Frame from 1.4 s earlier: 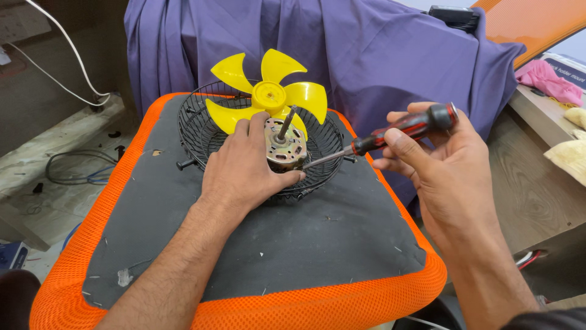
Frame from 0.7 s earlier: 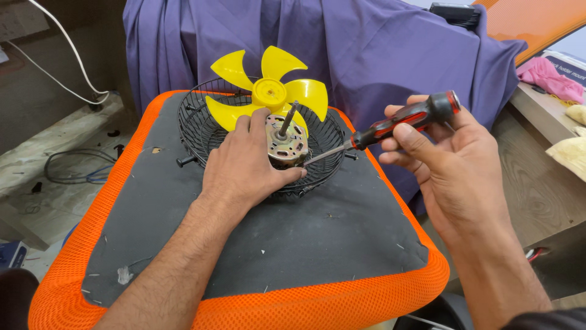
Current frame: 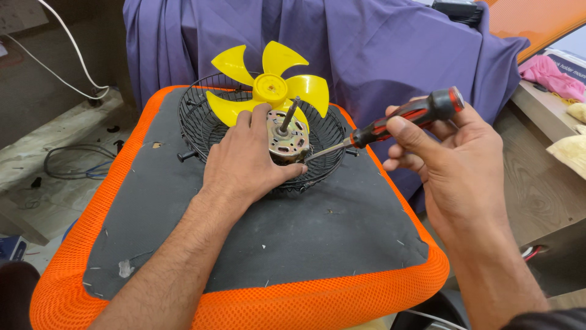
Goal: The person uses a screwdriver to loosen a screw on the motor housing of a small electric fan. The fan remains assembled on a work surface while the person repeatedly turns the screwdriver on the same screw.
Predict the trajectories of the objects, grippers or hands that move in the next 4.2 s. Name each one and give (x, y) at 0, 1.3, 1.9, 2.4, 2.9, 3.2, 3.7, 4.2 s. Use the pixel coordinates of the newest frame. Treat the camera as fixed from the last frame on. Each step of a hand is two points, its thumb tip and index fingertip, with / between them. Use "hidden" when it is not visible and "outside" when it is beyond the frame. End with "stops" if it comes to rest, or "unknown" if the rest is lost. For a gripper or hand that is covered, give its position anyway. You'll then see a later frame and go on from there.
red and black screwdriver: (389, 125) (391, 132) (394, 136) (389, 125) (391, 124) (390, 125) (392, 134) (390, 130)

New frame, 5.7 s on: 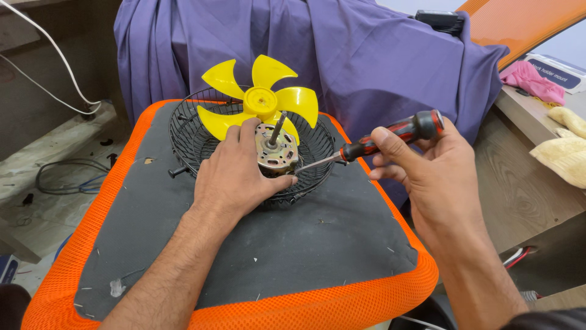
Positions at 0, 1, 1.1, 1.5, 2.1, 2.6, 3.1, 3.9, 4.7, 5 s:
right hand: (382, 133)/(400, 127) (383, 136)/(397, 120) (385, 142)/(396, 116) (380, 140)/(389, 124) (379, 139)/(386, 118) (381, 140)/(396, 114) (377, 143)/(387, 122) (386, 139)/(398, 115) (378, 137)/(391, 127) (377, 139)/(387, 124)

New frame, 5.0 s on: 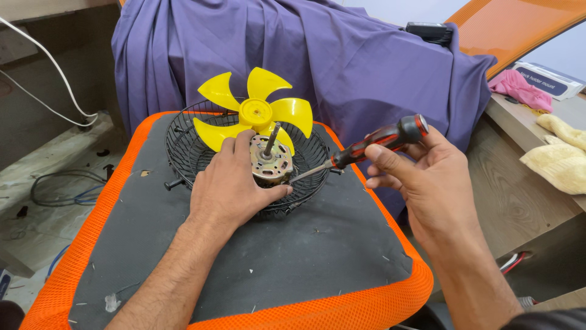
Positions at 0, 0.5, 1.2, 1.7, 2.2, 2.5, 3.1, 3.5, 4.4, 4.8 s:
right hand: (370, 148)/(380, 133) (375, 150)/(385, 125) (375, 150)/(384, 129) (371, 152)/(388, 128) (371, 145)/(386, 129) (370, 148)/(383, 129) (376, 143)/(391, 125) (372, 144)/(387, 130) (371, 145)/(386, 131) (373, 141)/(389, 126)

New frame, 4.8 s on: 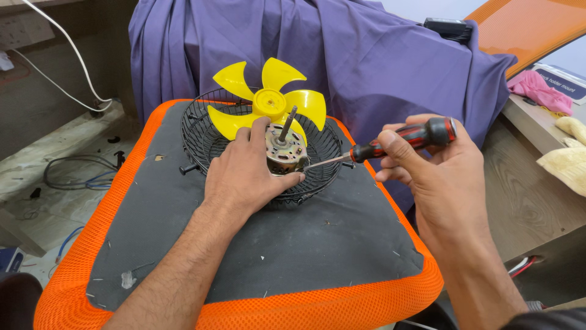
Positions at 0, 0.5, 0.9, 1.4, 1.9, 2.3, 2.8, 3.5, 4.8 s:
right hand: (389, 135)/(405, 120) (383, 141)/(394, 125) (389, 134)/(407, 121) (387, 139)/(398, 120) (390, 144)/(404, 119) (388, 144)/(397, 121) (392, 141)/(414, 119) (384, 142)/(404, 117) (392, 139)/(408, 118)

